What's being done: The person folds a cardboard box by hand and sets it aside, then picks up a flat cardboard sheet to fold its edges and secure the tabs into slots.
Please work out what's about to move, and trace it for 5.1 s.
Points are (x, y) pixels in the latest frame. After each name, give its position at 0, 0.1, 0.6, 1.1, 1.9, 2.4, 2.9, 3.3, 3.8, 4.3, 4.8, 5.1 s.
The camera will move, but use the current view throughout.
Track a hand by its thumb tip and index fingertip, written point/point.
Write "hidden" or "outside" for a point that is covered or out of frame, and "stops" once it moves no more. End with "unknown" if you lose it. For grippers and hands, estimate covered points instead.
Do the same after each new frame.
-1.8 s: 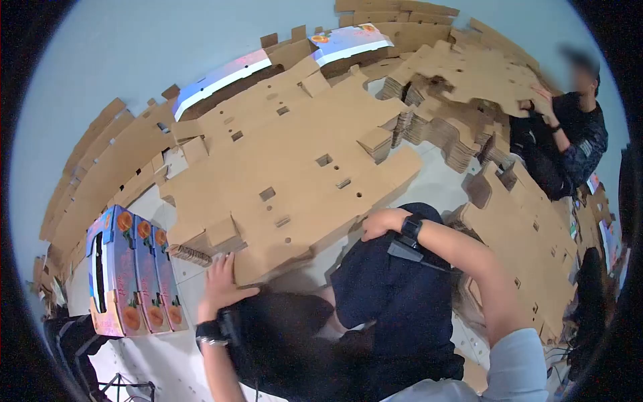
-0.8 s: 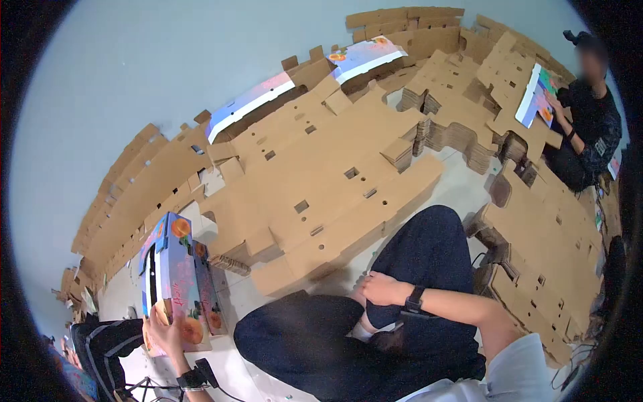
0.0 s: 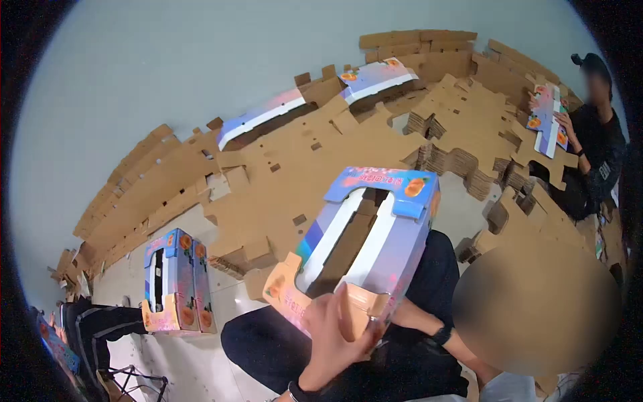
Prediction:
printed peach cardboard box: (357, 251) (361, 254) (349, 283) (346, 280) (332, 294) (326, 298) (326, 300) (326, 300) (309, 291) (320, 293) (339, 256) (347, 197)
left hand: (373, 327)/(339, 288) (386, 334)/(352, 293) (410, 378)/(398, 341) (302, 323)/(300, 323) (308, 356)/(305, 359) (277, 349)/(281, 359) (265, 287)/(237, 264) (249, 251)/(235, 228) (247, 250)/(233, 228) (253, 248)/(238, 226) (244, 247)/(238, 237) (237, 252)/(244, 241)
right hand: (372, 311)/(366, 302) (394, 322)/(389, 315) (413, 327)/(425, 338) (412, 290)/(417, 294) (349, 240)/(355, 230) (354, 234)/(353, 223) (357, 237)/(351, 230) (352, 242)/(341, 234) (320, 276)/(323, 269) (421, 247)/(423, 225) (475, 197)/(470, 187) (468, 163)/(453, 162)

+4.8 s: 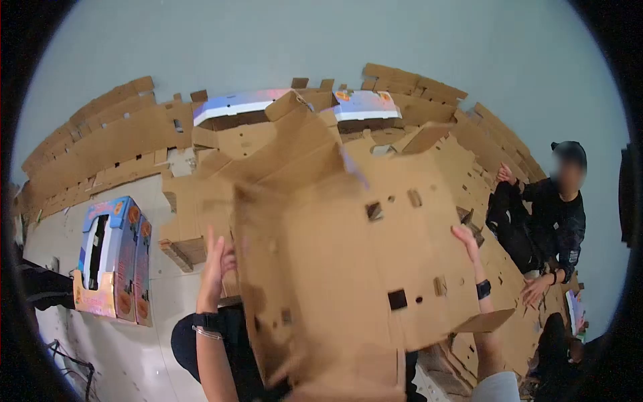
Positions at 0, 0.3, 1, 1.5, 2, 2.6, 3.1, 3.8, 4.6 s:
printed peach cardboard box: (337, 266) (336, 210) (330, 195) (315, 159) (295, 186) (328, 183) (331, 174) (321, 182) (321, 182)
left hand: (219, 238)/(209, 225) (213, 243)/(218, 231) (194, 242)/(195, 235) (166, 250)/(169, 244) (200, 248)/(193, 241) (240, 273)/(223, 245) (241, 268)/(228, 244) (136, 272)/(121, 254) (126, 295)/(101, 280)
right hand: (455, 234)/(449, 225) (454, 204)/(440, 201) (420, 192)/(412, 186) (351, 225)/(351, 214) (310, 249)/(306, 247) (385, 217)/(380, 215) (399, 223)/(400, 211) (391, 261)/(387, 258) (394, 251)/(391, 253)

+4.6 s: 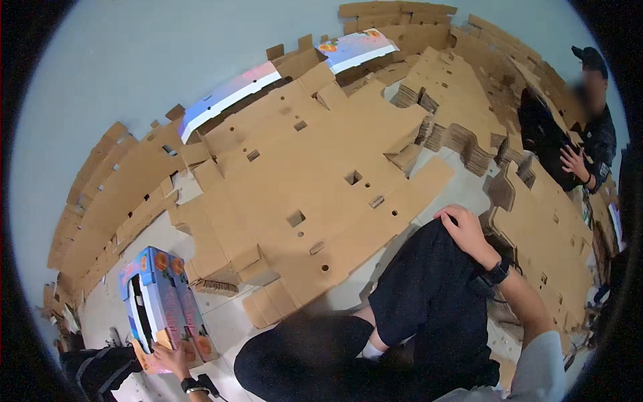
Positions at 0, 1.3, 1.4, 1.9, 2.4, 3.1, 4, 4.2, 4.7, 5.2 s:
printed peach cardboard box: (151, 307) (381, 237) (371, 234) (368, 300) (386, 317) (371, 310) (388, 319) (396, 310) (357, 165) (320, 183)
left hand: (182, 345)/(155, 341) (353, 316)/(327, 294) (315, 299)/(294, 281) (330, 370)/(318, 352) (322, 392)/(341, 395) (321, 325)/(276, 308) outside/(258, 392) outside/(263, 394) (120, 373)/(108, 348) (300, 315)/(276, 292)
right hand: (446, 216)/(442, 218) (455, 261)/(450, 238) (443, 266)/(440, 244) (439, 290)/(438, 292) (467, 307)/(469, 313) (413, 270)/(419, 223) (495, 244)/(488, 240) (495, 256)/(487, 252) (447, 215)/(438, 208) (350, 272)/(345, 264)

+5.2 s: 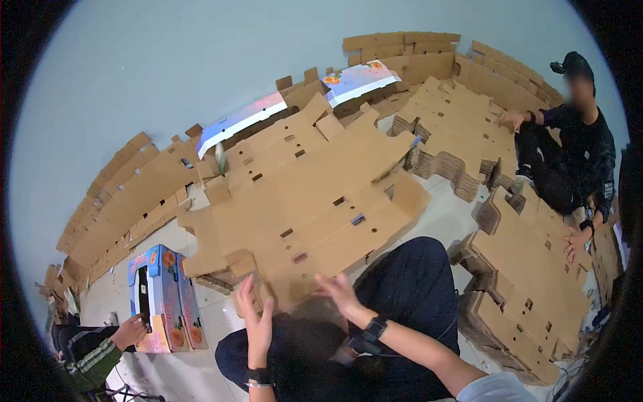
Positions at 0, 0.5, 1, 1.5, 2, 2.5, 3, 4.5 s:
printed peach cardboard box: (155, 298) (155, 298) (155, 298) (155, 298) (156, 294) (163, 290) (160, 291) (175, 329)
left hand: (270, 302)/(254, 281) (328, 303)/(327, 284) (283, 301)/(261, 278) (244, 292)/(235, 285) (170, 326)/(152, 320) (162, 321)/(149, 322) (93, 302)/(80, 306) (208, 384)/(179, 365)
right hand: (320, 276)/(319, 271) (344, 260)/(338, 260) (413, 209)/(407, 197) (410, 239)/(406, 231) (423, 281)/(411, 265) (406, 288)/(398, 273) (414, 298)/(406, 284) (346, 371)/(337, 364)

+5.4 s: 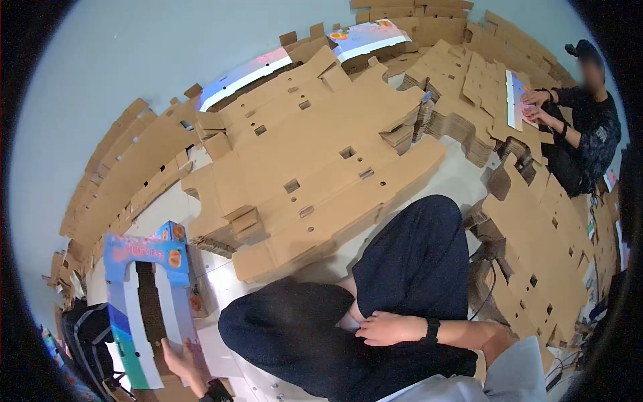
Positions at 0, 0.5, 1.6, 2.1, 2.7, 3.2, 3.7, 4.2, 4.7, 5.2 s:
printed peach cardboard box: (151, 307) (292, 288) (325, 274) (326, 280) (329, 282) (331, 302) (345, 286) (351, 279) (333, 291) (296, 154)
left hand: (185, 342)/(162, 339) (221, 348)/(207, 334) (285, 329)/(295, 333) (290, 327)/(289, 332) (308, 338)/(296, 347) (295, 369)/(289, 347) (320, 360)/(303, 339) (295, 375)/(292, 367) outside/(247, 382) (111, 379)/(100, 361)
right hand: (366, 343)/(360, 334) (444, 239)/(437, 233) (404, 260)/(406, 263) (408, 264)/(419, 266) (412, 270)/(419, 268) (437, 314)/(421, 315) (424, 317)/(430, 311) (475, 256)/(470, 227) (451, 224)/(445, 222) (438, 177)/(426, 172)

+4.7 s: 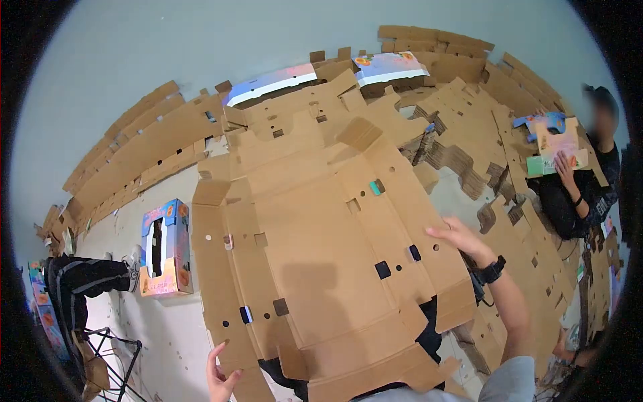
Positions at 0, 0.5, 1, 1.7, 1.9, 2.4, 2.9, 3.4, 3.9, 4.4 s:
printed peach cardboard box: (316, 261) (306, 156) (313, 150) stops
left hand: (240, 371)/(220, 345) (87, 312)/(81, 295) (239, 288)/(237, 279) (288, 259)/(273, 232) (268, 258)/(250, 235) (255, 238)/(243, 244) (253, 237)/(238, 244) (253, 235)/(235, 240) stops
right hand: (429, 230)/(425, 231) (422, 188)/(413, 185) (331, 212)/(326, 224) (410, 182)/(406, 175) (420, 187)/(419, 173) (423, 180)/(424, 169) (413, 188)/(409, 169) (399, 216)/(402, 211) (371, 252)/(381, 253) (337, 295)/(338, 281)

